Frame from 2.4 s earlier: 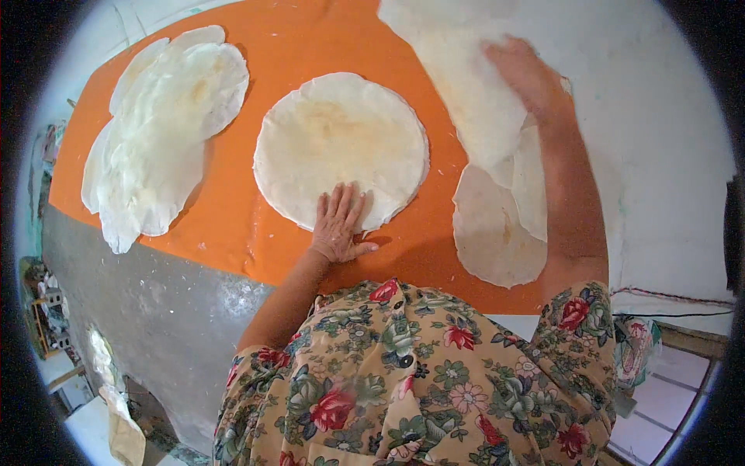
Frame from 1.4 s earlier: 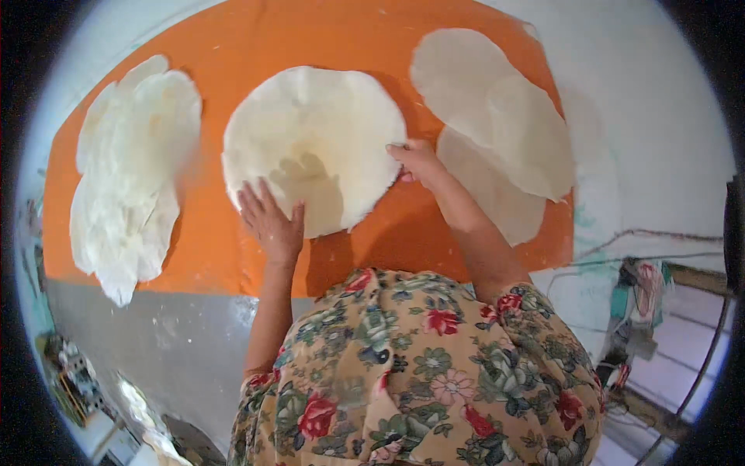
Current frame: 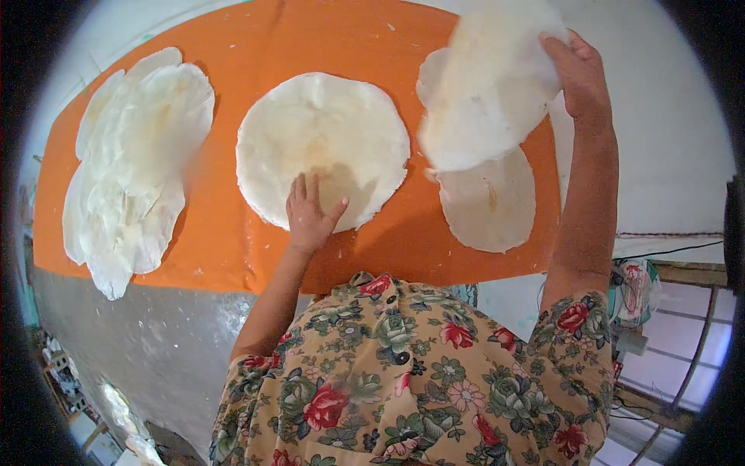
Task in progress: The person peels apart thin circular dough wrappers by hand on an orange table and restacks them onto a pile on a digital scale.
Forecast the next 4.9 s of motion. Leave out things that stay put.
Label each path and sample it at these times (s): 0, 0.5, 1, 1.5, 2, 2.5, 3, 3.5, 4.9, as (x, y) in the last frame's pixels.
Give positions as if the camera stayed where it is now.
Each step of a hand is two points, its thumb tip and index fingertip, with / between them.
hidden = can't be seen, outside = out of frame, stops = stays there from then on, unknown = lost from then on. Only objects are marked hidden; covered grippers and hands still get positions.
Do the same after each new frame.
thin round dough wrapper: (491, 82) (324, 149) (336, 150) (332, 152) (332, 152) hidden hidden hidden hidden
thin round dough wrapper: (435, 79) (435, 79) (435, 79) (486, 99) (478, 60) (330, 136) (324, 155) (337, 158) hidden
thin round dough wrapper: (488, 200) (488, 200) (488, 200) (488, 200) (488, 200) (488, 200) (488, 200) (488, 200) (342, 153)
left hand: (338, 202)/(312, 177) (273, 188)/(277, 185) (294, 192)/(260, 179) (319, 216)/(291, 189) unknown
right hand: (533, 41)/(526, 32) (394, 164)/(390, 165) (421, 173)/(427, 177) (476, 150)/(478, 135) (489, 25)/(488, 25) (403, 151)/(398, 141) (385, 174)/(378, 176) (399, 203)/(400, 204) (412, 166)/(409, 164)

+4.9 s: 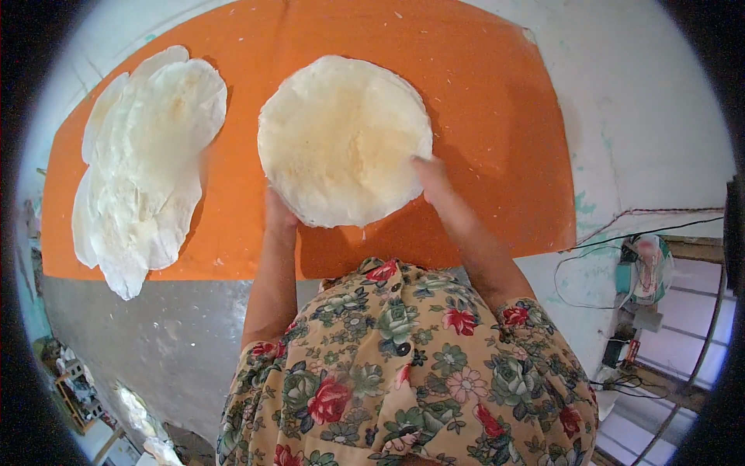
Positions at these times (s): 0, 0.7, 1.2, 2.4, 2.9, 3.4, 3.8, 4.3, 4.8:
stack of round dough wrappers: (346, 143) (340, 135) (342, 130) (379, 195) (496, 342) (525, 417) (507, 406) stops
left hand: (277, 168)/(295, 155) (275, 166)/(283, 163) (289, 156)/(289, 149) (307, 188)/(321, 183) (484, 296)/(483, 286) (554, 385)/(550, 380) (533, 375)/(527, 371) (530, 377)/(523, 367) (517, 387)/(535, 370)
right hand: (413, 153)/(411, 152) (408, 120)/(416, 107) (421, 157)/(432, 150) (425, 226)/(421, 221) (512, 374)/(511, 368) (503, 447)/(502, 442) (479, 431)/(475, 426) (481, 448)/(473, 455) (481, 439)/(477, 443)

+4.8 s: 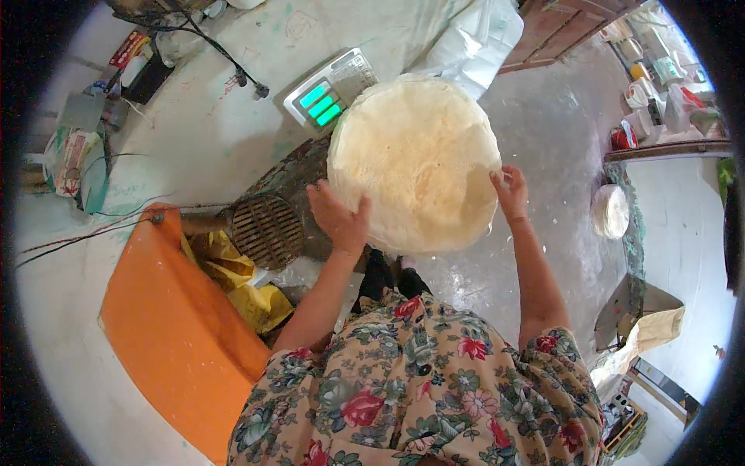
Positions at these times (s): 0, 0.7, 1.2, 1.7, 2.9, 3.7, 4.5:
left hand: (364, 197)/(321, 185) (426, 244)/(406, 204) (383, 222)/(339, 194) (381, 224)/(339, 194) (418, 235)/(390, 193) (422, 244)/(404, 205) (383, 295)/(374, 288)
right hand: (489, 174)/(501, 167) (460, 144)/(473, 118) (452, 109)/(458, 94) (457, 109)/(468, 109) (378, 135)/(386, 93) (342, 136)/(359, 98) (476, 302)/(478, 301)

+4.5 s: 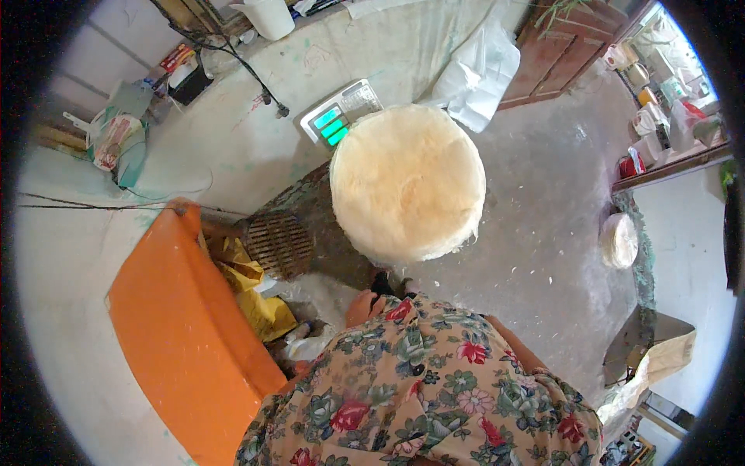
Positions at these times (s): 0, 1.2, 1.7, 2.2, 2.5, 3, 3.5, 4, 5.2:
left hand: (379, 300)/(372, 294) (351, 390)/(354, 389) (328, 399)/(338, 396) (343, 448)/(345, 440) outside outside outside outside outside
right hand: (473, 323)/(476, 323) (394, 323)/(396, 314) (326, 343)/(323, 333) (279, 433)/(270, 432) outside outside outside outside outside

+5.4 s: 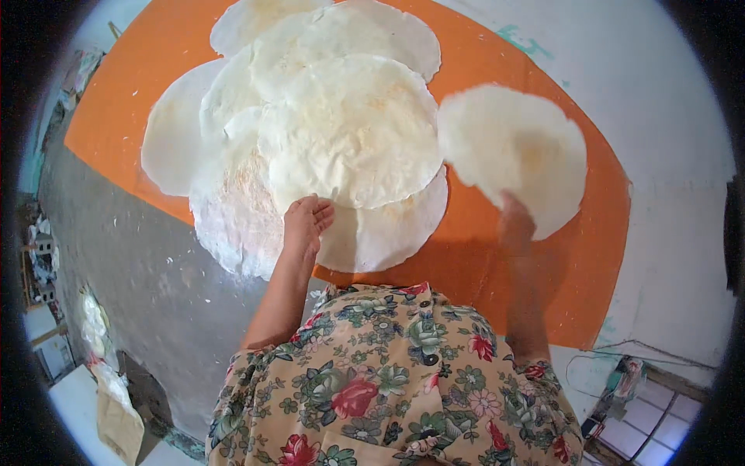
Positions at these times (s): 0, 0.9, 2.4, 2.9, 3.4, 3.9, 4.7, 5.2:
dough wrapper with a brown spot: (512, 157) (491, 205) (491, 205) (491, 205) (492, 173) (345, 174) (351, 203) (412, 141)
small bunch of wrinkled dough wrappers: (355, 134) (348, 178) (347, 178) (320, 191) (326, 193) (327, 216) (352, 207) (407, 139)
left hand: (313, 197)/(316, 198) (322, 235)/(332, 241) (254, 202)/(300, 196) (260, 230)/(277, 226) (270, 237)/(283, 235) (282, 236)/(308, 231) (289, 225)/(325, 219) (342, 209)/(364, 219)
right hand: (502, 209)/(501, 194) (358, 254)/(348, 215) (325, 237)/(328, 220) (438, 236)/(447, 211) (482, 183)/(483, 176) (384, 203)/(382, 186) (343, 267)/(328, 227) (463, 147)/(456, 134)

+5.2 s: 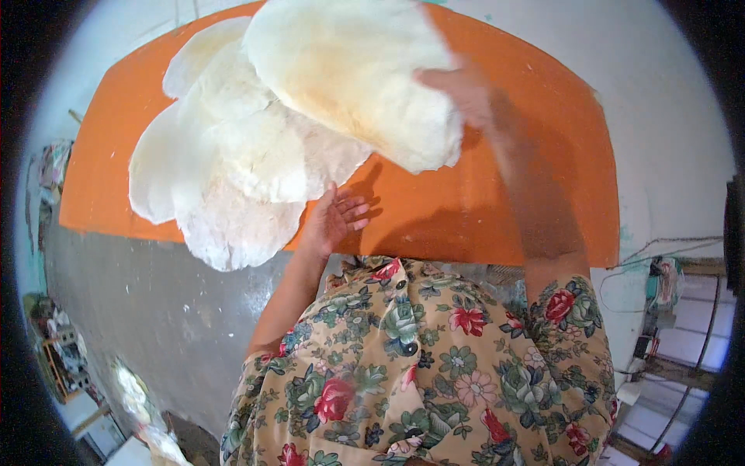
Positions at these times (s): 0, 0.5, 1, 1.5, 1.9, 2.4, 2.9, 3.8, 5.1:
dough wrapper with a brown spot: (355, 79) (438, 160) (449, 163) (447, 179) (447, 179) (447, 179) (447, 179) (447, 179) hidden
small bunch of wrinkled dough wrappers: (355, 86) (437, 165) (449, 167) (447, 181) (447, 181) (447, 181) (447, 181) (447, 181) hidden
thin round dough wrapper: (239, 216) (239, 216) (239, 216) (239, 216) (239, 216) (179, 230) (183, 216) (197, 195) (380, 144)
thin round dough wrapper: (320, 151) (320, 151) (320, 151) (320, 151) (320, 151) (237, 170) (195, 209) (163, 205) (377, 144)
left hand: (324, 184)/(349, 190) (377, 177)/(381, 175) (383, 189)/(384, 186) (380, 201)/(373, 207) (253, 282)/(263, 287) (211, 253)/(217, 249) (241, 256)/(248, 255) (196, 243)/(225, 234) (228, 241)/(242, 245)
right hand: (411, 82)/(404, 77) (482, 202)/(478, 198) (464, 212)/(488, 191) (478, 230)/(494, 210) (307, 208)/(302, 177) (276, 188)/(269, 176) (246, 254)/(239, 245) (238, 197)/(240, 190) (427, 195)/(427, 191)

